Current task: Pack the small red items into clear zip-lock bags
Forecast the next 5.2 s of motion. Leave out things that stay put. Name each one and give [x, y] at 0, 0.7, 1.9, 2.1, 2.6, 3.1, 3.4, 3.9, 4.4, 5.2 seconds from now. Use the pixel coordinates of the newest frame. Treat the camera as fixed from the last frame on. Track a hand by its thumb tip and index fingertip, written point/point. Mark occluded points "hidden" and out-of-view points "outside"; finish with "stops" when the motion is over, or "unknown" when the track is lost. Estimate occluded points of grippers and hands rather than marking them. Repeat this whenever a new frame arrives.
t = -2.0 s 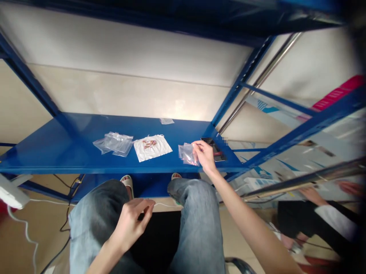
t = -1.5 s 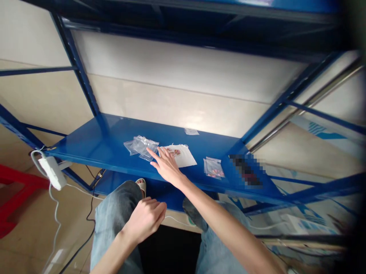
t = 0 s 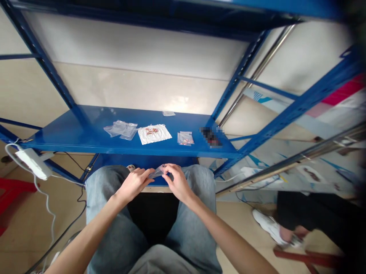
clear zip-lock bag: [157, 173] [154, 179] hidden hidden [143, 180] [144, 148] [144, 132] [150, 126] stops
left hand: [153, 178]/[154, 172] [153, 183]/[159, 175] [151, 187]/[161, 175] [153, 191]/[161, 185] [157, 194]/[162, 192] [142, 161]/[144, 163] [144, 132]/[147, 131] [151, 123]/[153, 123] [154, 126]/[155, 127] [152, 127]/[154, 127]
right hand: [165, 174]/[164, 176] [160, 186]/[149, 186] [159, 196]/[146, 194] [155, 199]/[147, 197] [154, 201]/[149, 198] [166, 167]/[155, 163] [165, 129]/[161, 126] [158, 128]/[155, 128] stops

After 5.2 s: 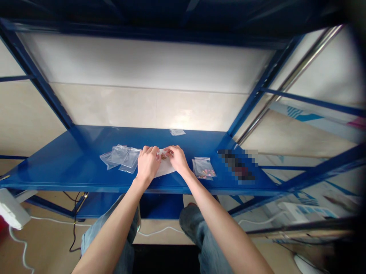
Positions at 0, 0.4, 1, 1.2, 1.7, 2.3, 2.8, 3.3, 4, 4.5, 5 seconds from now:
left hand: [158, 155]/[160, 155] [157, 156]/[159, 154] [156, 153]/[156, 151] [156, 152]/[158, 150] [153, 157]/[156, 155] [161, 158]/[163, 158] [161, 156]/[163, 153] [160, 159]/[162, 156] [162, 158]/[163, 157] [162, 159]/[165, 157] [160, 150]/[160, 147]
right hand: [169, 153]/[163, 151] [167, 146]/[167, 146] [162, 146]/[159, 146] [168, 151]/[161, 149] [171, 154]/[162, 151] [169, 153]/[164, 154] [168, 155]/[163, 156] [169, 154]/[166, 154] [165, 155]/[161, 155] [165, 155]/[160, 158] [169, 152]/[165, 152]

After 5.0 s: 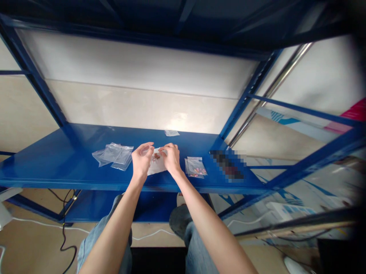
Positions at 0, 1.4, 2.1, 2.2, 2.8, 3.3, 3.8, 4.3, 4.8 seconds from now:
clear zip-lock bag: [145, 152] [151, 174] [148, 166] [149, 167] [149, 176] [145, 177] [146, 177] [148, 176] [158, 156]
left hand: [154, 147]/[154, 144] [159, 156]/[160, 163] [152, 152]/[155, 150] [161, 164]/[161, 164] [157, 160]/[161, 162] [158, 164]/[160, 166] [160, 165]/[161, 166] [159, 166]/[161, 159] [162, 165]/[166, 162]
right hand: [162, 151]/[159, 151] [154, 151]/[151, 152] [159, 154]/[157, 155] [158, 154]/[158, 156] [159, 156]/[158, 158] [156, 153]/[155, 154] [152, 157]/[152, 157] [153, 159]/[151, 159] [166, 146]/[167, 144]

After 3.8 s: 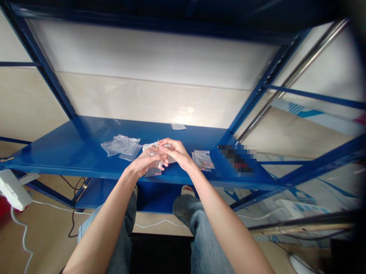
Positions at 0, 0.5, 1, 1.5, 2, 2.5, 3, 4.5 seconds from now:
clear zip-lock bag: [153, 167] [155, 166] [165, 148] [162, 150] [161, 152] [163, 154] [164, 155] [201, 155]
left hand: [168, 156]/[168, 158] [167, 157]/[168, 150] [169, 156]/[173, 153] [162, 142]/[165, 149] [154, 139]/[156, 146] [162, 142]/[162, 149] [164, 147]/[164, 152] [135, 145]/[135, 144]
right hand: [159, 148]/[159, 148] [160, 150]/[159, 150] [174, 137]/[175, 136] [170, 140]/[170, 147] [167, 142]/[169, 149] [165, 144]/[167, 149] [164, 144]/[165, 150] [205, 137]/[203, 141]

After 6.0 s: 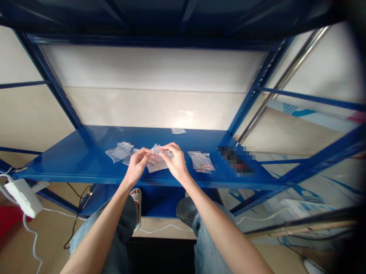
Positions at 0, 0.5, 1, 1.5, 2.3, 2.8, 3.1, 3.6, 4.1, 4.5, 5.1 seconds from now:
clear zip-lock bag: [156, 155] [154, 162] hidden hidden hidden hidden [144, 159] [146, 160] [146, 160] [148, 163] [144, 160]
left hand: [153, 153]/[155, 156] [155, 162]/[161, 154] [159, 165]/[164, 152] [157, 164]/[164, 159] [164, 170]/[166, 169] [154, 162]/[156, 162] [150, 157]/[150, 158] [153, 158]/[153, 159] [151, 158]/[151, 159] [152, 160]/[152, 161] [151, 157]/[151, 158]
right hand: [161, 152]/[160, 150] [160, 161]/[151, 165] [162, 170]/[151, 166] [161, 173]/[148, 170] [157, 179]/[152, 176] [155, 171]/[147, 172] [165, 152]/[161, 153] [157, 150]/[156, 151] [163, 150]/[161, 151] [160, 152]/[160, 154] [163, 148]/[160, 148]

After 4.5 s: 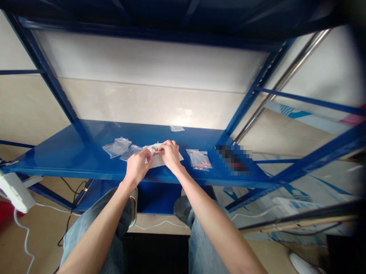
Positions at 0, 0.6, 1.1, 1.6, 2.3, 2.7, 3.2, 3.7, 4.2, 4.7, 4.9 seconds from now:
clear zip-lock bag: [146, 159] [143, 156] [140, 159] [148, 168] [148, 167] [151, 170] [154, 159] [157, 159] [154, 158] [156, 160] [160, 162]
left hand: [150, 156]/[151, 158] [150, 153]/[150, 155] [150, 149]/[150, 152] [158, 156]/[160, 159] [154, 150]/[156, 154] [163, 161]/[162, 167] [164, 163]/[166, 160] [157, 151]/[163, 154] [151, 147]/[154, 155] [156, 149]/[157, 156] [155, 149]/[158, 156]
right hand: [159, 149]/[159, 151] [162, 145]/[159, 145] [165, 147]/[165, 149] [156, 146]/[156, 147] [165, 153]/[163, 154] [155, 150]/[155, 150] [158, 150]/[158, 152] [162, 146]/[165, 142] [159, 150]/[160, 152] [156, 152]/[158, 157] [159, 150]/[162, 157]

